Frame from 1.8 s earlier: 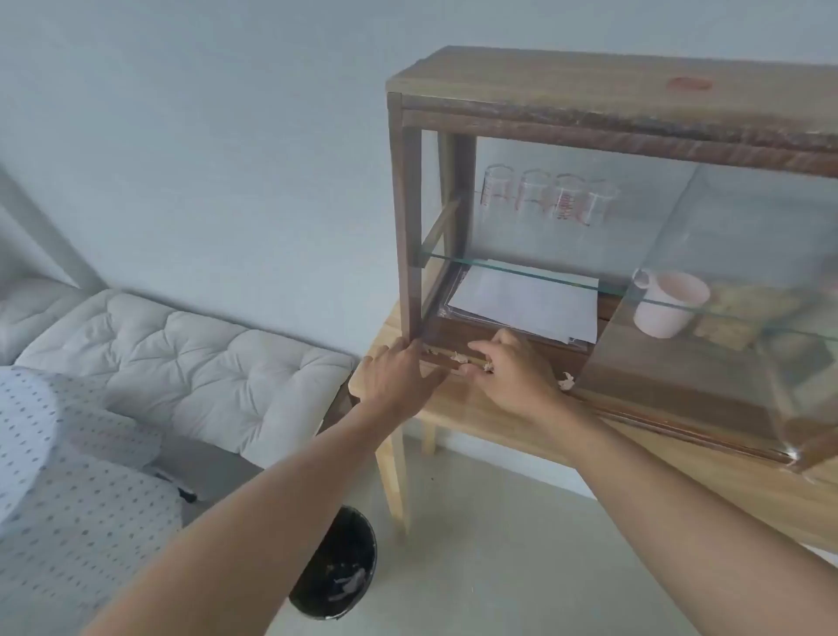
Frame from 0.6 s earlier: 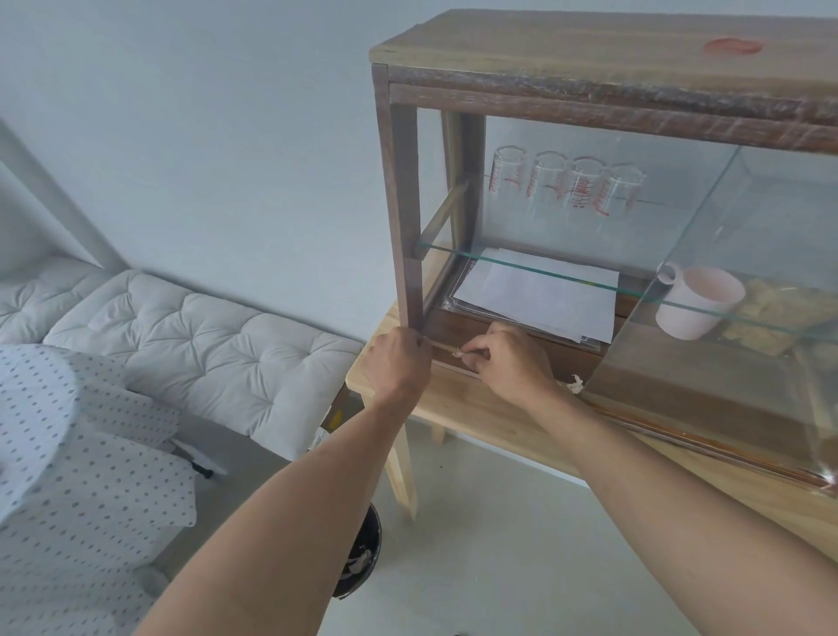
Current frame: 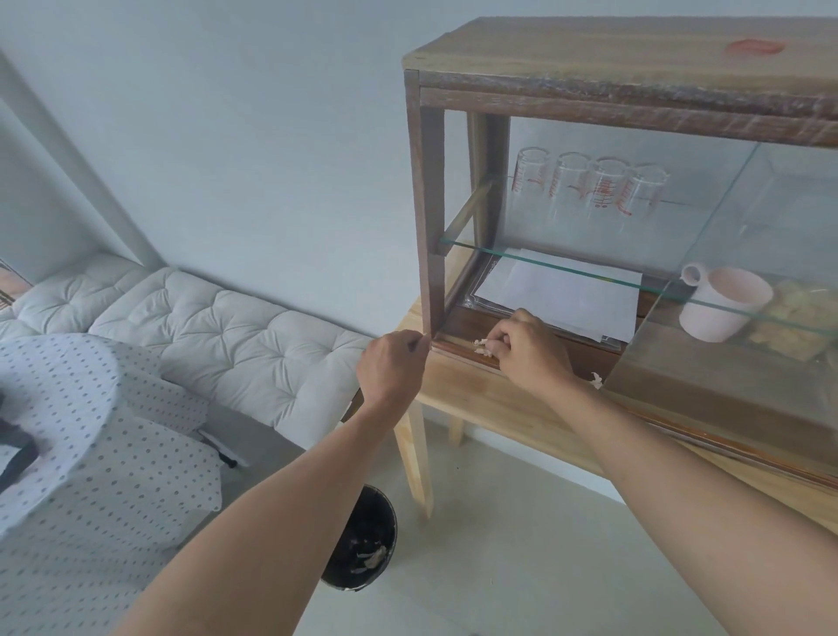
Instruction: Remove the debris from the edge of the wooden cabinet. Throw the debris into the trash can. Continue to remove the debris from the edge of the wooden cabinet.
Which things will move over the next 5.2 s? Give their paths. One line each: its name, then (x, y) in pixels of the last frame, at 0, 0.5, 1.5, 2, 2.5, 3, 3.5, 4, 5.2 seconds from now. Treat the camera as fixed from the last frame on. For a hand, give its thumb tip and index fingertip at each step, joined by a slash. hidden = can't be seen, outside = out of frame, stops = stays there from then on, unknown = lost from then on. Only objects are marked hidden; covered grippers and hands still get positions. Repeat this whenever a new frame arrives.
small pale debris scrap: hidden hidden hidden hidden hidden (259, 452) (274, 499) (298, 538) hidden
small pale debris scrap: (482, 346) (485, 350) (480, 350) (473, 343) (437, 354) (350, 427) (324, 483) (315, 532) hidden
left hand: (421, 335)/(423, 352) (430, 332)/(433, 340) (436, 347)/(438, 350) (425, 350)/(430, 356) (382, 363)/(386, 370) (281, 440)/(284, 439) (271, 499)/(274, 503) (271, 507)/(279, 495) (422, 365)/(407, 331)
right hand: (488, 342)/(489, 348) (494, 351)/(479, 339) (486, 352)/(481, 350) (479, 343)/(484, 344) (443, 357)/(447, 360) (359, 430)/(364, 433) (327, 482)/(337, 488) (332, 491)/(339, 495) (472, 379)/(481, 351)

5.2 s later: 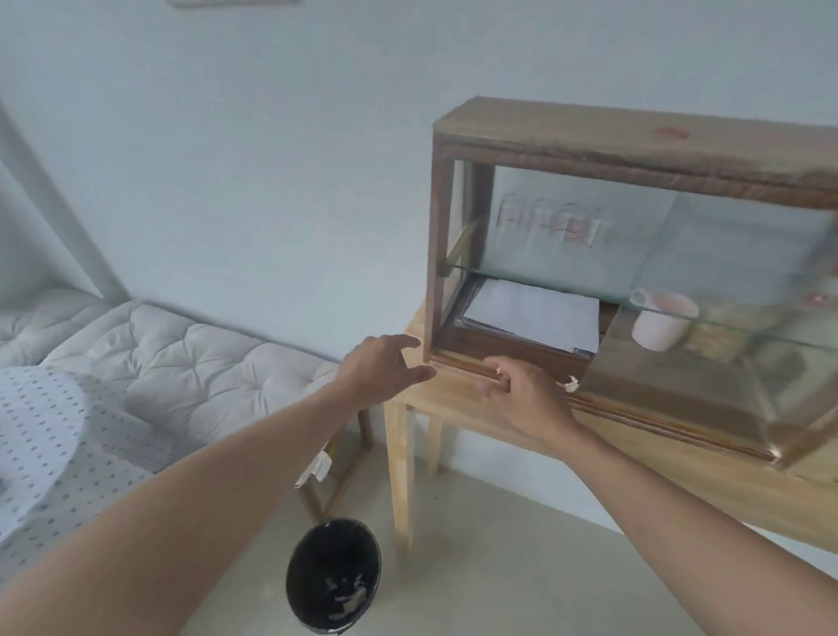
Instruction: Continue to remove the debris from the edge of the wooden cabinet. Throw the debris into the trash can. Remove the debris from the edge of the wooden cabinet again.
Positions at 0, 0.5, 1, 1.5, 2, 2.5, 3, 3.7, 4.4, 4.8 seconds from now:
small pale debris scrap: (515, 369) (515, 369) (515, 369) (515, 366) (484, 357) (373, 398) (296, 489) hidden hidden hidden
small pale debris scrap: (524, 373) (524, 373) (524, 373) (525, 373) (514, 374) (416, 404) (332, 488) hidden hidden hidden
left hand: (436, 368)/(417, 342) (510, 373)/(506, 351) (500, 368)/(497, 366) (505, 366)/(506, 367) (485, 357)/(479, 360) (379, 399)/(375, 404) (293, 496)/(293, 498) (280, 491)/(281, 486) (369, 386)/(369, 377) (480, 365)/(479, 355)
right hand: (478, 380)/(483, 358) (531, 379)/(536, 364) (529, 380)/(526, 369) (530, 373)/(531, 378) (518, 378)/(520, 382) (419, 407)/(425, 412) (336, 486)/(341, 489) (341, 482)/(345, 474) (430, 395)/(432, 384) (538, 378)/(542, 367)

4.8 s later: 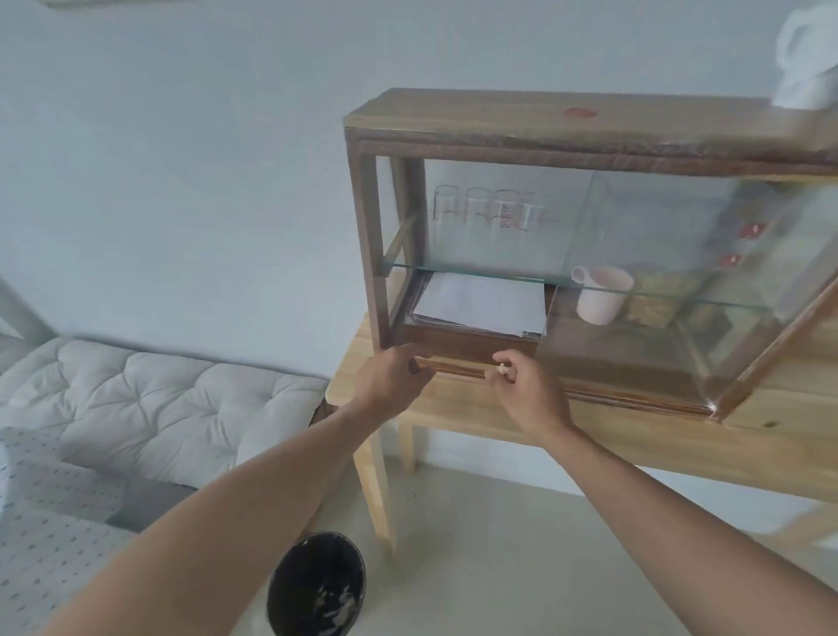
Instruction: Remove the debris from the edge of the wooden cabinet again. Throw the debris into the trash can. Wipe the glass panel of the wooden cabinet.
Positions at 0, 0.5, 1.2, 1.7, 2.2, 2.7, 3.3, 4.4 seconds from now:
small pale debris scrap: (506, 371) (506, 371) (483, 363) (341, 401) (243, 508) (261, 545) hidden hidden
curled white debris scrap: (503, 368) (503, 368) (514, 363) (427, 418) (346, 469) (270, 516) hidden hidden
left hand: (430, 364)/(430, 353) (501, 373)/(493, 369) (482, 362)/(479, 359) (344, 401)/(344, 403) (237, 512)/(246, 509) (244, 526)/(246, 519) (241, 502)/(240, 491) (420, 350)/(421, 342)
right hand: (489, 369)/(492, 357) (528, 377)/(526, 352) (517, 367)/(514, 367) (404, 389)/(405, 394) (291, 473)/(294, 479) (278, 501)/(286, 496) (303, 469)/(312, 458) (566, 359)/(571, 348)

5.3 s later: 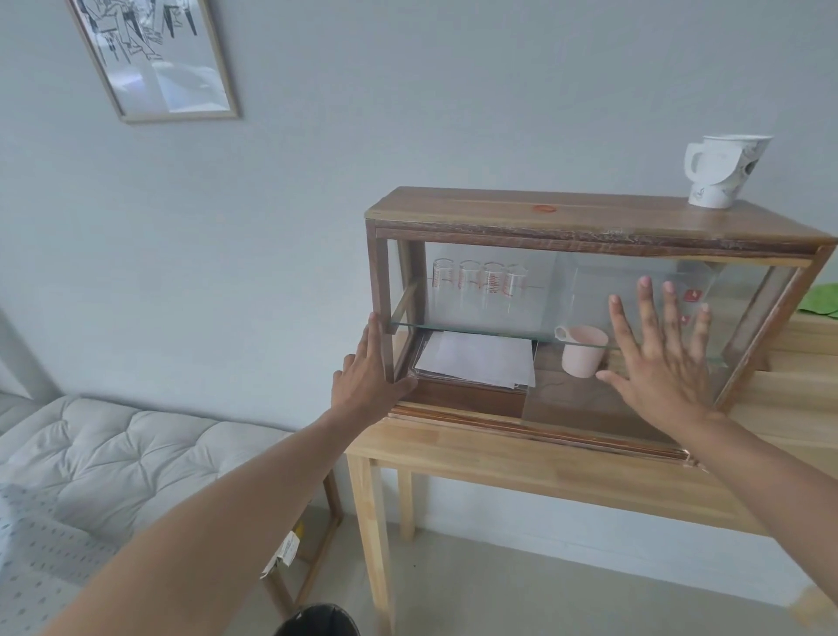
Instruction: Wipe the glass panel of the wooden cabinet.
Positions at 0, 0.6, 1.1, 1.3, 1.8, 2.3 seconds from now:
sliding glass cabinet panel: (634, 349) (590, 344) (519, 339) (497, 334) (474, 334) (473, 334)
left hand: (416, 380)/(374, 314) (416, 384)/(373, 313) (414, 387)/(373, 314) (413, 386)/(373, 314) (407, 386)/(372, 314) (395, 383)/(377, 317)
right hand: (605, 380)/(620, 297) (566, 372)/(576, 293) (492, 361)/(492, 285) (473, 357)/(472, 283) (447, 355)/(442, 278) (440, 350)/(435, 279)

